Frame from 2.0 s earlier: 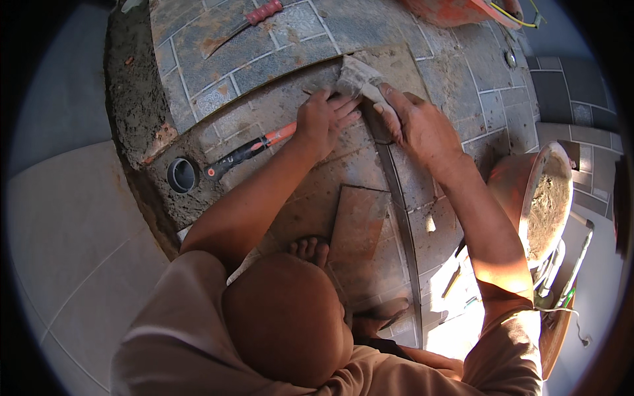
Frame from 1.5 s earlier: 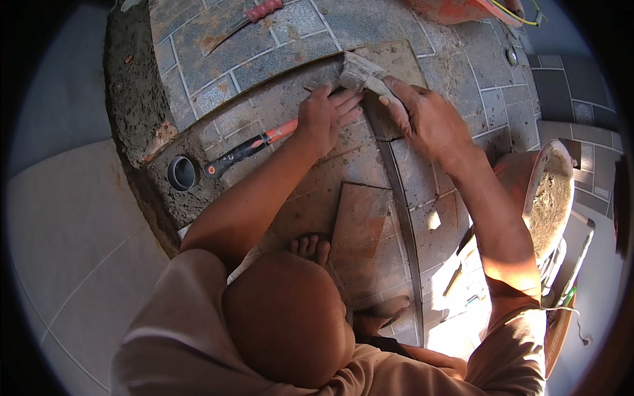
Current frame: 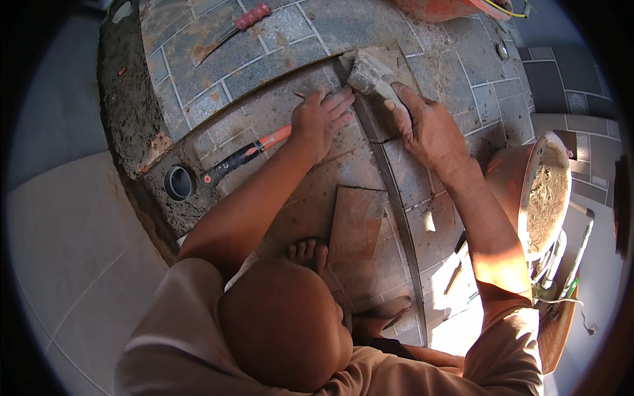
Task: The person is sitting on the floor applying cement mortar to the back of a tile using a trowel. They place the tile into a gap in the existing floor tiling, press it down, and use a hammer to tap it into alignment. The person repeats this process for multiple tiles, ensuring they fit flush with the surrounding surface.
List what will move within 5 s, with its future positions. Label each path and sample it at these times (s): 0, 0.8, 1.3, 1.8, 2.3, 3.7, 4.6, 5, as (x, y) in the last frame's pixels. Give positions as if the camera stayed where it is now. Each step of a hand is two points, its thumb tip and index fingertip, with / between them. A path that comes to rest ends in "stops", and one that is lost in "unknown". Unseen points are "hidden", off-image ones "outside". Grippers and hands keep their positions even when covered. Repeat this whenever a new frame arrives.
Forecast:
hatchet with wooden handle: (384, 91) (378, 105) (389, 113) (379, 132) (373, 146) (413, 135) (415, 142) (398, 138)
right hand: (395, 98)/(399, 88) (390, 111)/(393, 100) (396, 122)/(404, 112) (379, 153)/(392, 148) (376, 164)/(388, 159) (407, 152)/(419, 156) (414, 149)/(427, 152) (397, 153)/(412, 154)

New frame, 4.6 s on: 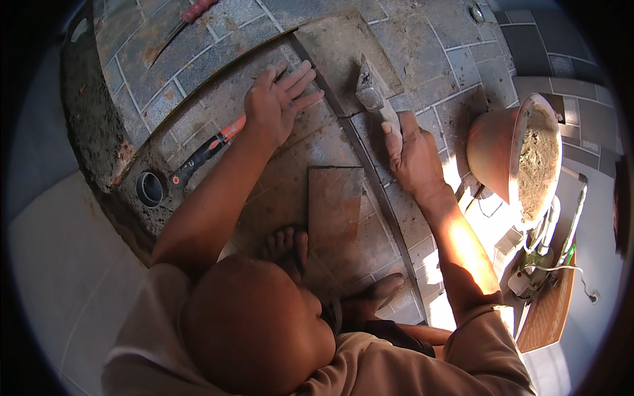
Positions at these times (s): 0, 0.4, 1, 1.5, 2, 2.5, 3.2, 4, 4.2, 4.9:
hatchet with wooden handle: (386, 113) (367, 111) (363, 95) (331, 106) (342, 71) (350, 49) (362, 54) (452, 111) (450, 121) (451, 124)
left hand: (271, 69)/(285, 65) (271, 68)/(287, 66) (269, 68)/(287, 67) (269, 72)/(287, 68) (270, 71)/(283, 70) (268, 72)/(280, 71) (269, 70)/(285, 68) (300, 78)/(299, 86) (296, 80)/(293, 95) (269, 83)/(256, 92)
right hand: (385, 121)/(400, 122) (367, 126)/(385, 126) (366, 106)/(384, 108) (344, 117)/(364, 110) (350, 81)/(372, 84) (355, 64)/(376, 74) (364, 70)/(380, 81) (444, 117)/(453, 124) (437, 126)/(450, 129) (428, 188)/(430, 185)

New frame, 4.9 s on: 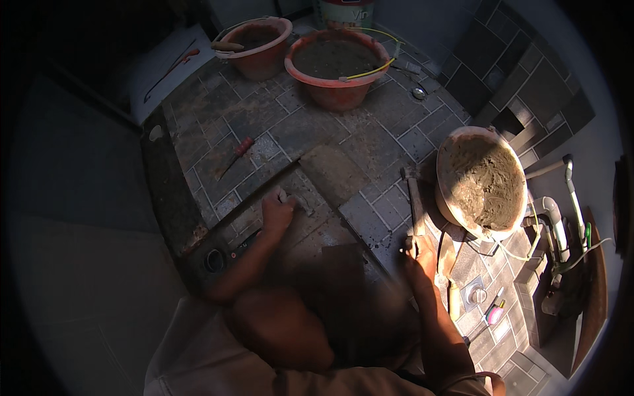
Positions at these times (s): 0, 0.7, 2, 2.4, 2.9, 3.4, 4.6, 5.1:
left hand: (299, 196)/(292, 202) (277, 160)/(278, 146) (276, 158)/(276, 141) stops
right hand: (413, 246)/(416, 244) (404, 224)/(412, 209) (355, 167)/(359, 151) (345, 176)/(361, 166) (339, 158)/(346, 152) (335, 166)/(333, 152) (347, 183)/(352, 168) (338, 157)/(343, 148)

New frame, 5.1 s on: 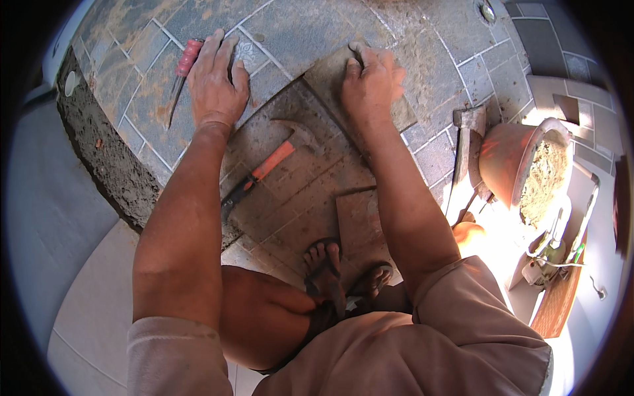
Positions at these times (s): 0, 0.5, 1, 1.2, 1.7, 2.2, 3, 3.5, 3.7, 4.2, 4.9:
hatchet with wooden handle: (464, 143) (464, 143) (464, 143) (464, 143) (457, 134) (466, 137) (458, 180) (447, 210) (449, 205) (490, 176) (488, 150)
red-handled chisel: (181, 76) (181, 76) (181, 76) (181, 76) (181, 76) (183, 82) (427, 123) (414, 100) (413, 97) (412, 95) (412, 86)
right hand: (351, 63)/(357, 48) (452, 134)/(476, 132) (454, 138)/(467, 133) (453, 134)/(467, 132) (436, 125)/(449, 123) (441, 129)/(455, 125) (449, 171)/(446, 174) (441, 209)/(437, 211) (444, 202)/(437, 206) (471, 169)/(465, 162) (458, 143)/(467, 116)

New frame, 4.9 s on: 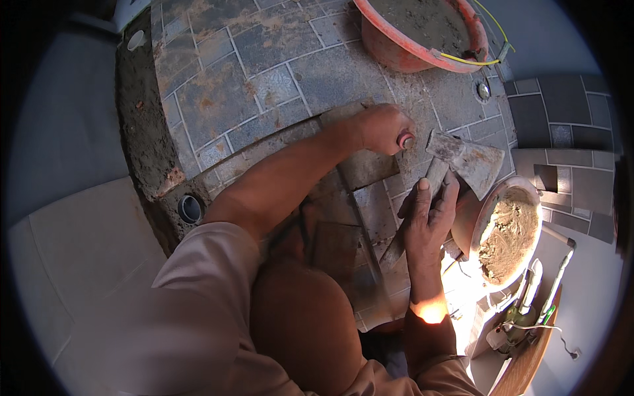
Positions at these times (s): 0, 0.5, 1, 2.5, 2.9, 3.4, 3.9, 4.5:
hatchet with wooden handle: (437, 174) (442, 191) (441, 186) (421, 202) (434, 197) (429, 185) (397, 177) (409, 192)
red-handled chisel: (401, 141) (405, 140) (402, 144) (403, 152) (401, 141) (396, 141) (380, 148) (382, 151)
left hand: (403, 146)/(405, 140) (405, 142)/(404, 135) (409, 146)/(402, 140) (404, 153)/(403, 145) (399, 145)/(397, 137) (392, 146)/(392, 137) (380, 150)/(382, 143) (379, 153)/(381, 147)
right hand: (424, 182)/(437, 165) (435, 199)/(436, 187) (428, 187)/(425, 190) (411, 198)/(403, 202) (416, 187)/(413, 190) (407, 179)/(407, 181) (390, 185)/(391, 186) (389, 189)/(390, 189)

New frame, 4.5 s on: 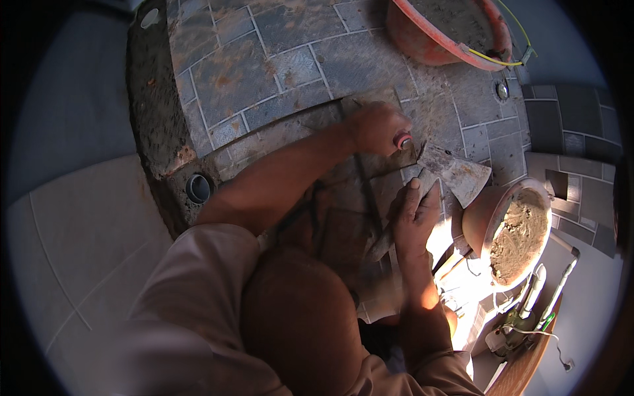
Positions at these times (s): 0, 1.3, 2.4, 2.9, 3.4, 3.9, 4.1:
hatchet with wooden handle: (426, 182) (451, 176) (451, 176) (451, 175) (449, 174) (472, 203) (480, 204)
red-handled chisel: (399, 141) (255, 207) (243, 217) (269, 201) (397, 125) (427, 129) (434, 136)
left hand: (396, 142)/(398, 136) (265, 209)/(256, 206) (249, 222)/(244, 218) (281, 211)/(272, 206) (426, 144)/(404, 145) (451, 147)/(432, 147) (456, 154)/(435, 153)
right hand: (406, 179)/(406, 178) (362, 111)/(379, 91) (381, 165)/(395, 144) (435, 191)/(451, 188) (436, 188)/(447, 189) (461, 221)/(454, 218) (467, 223)/(463, 218)

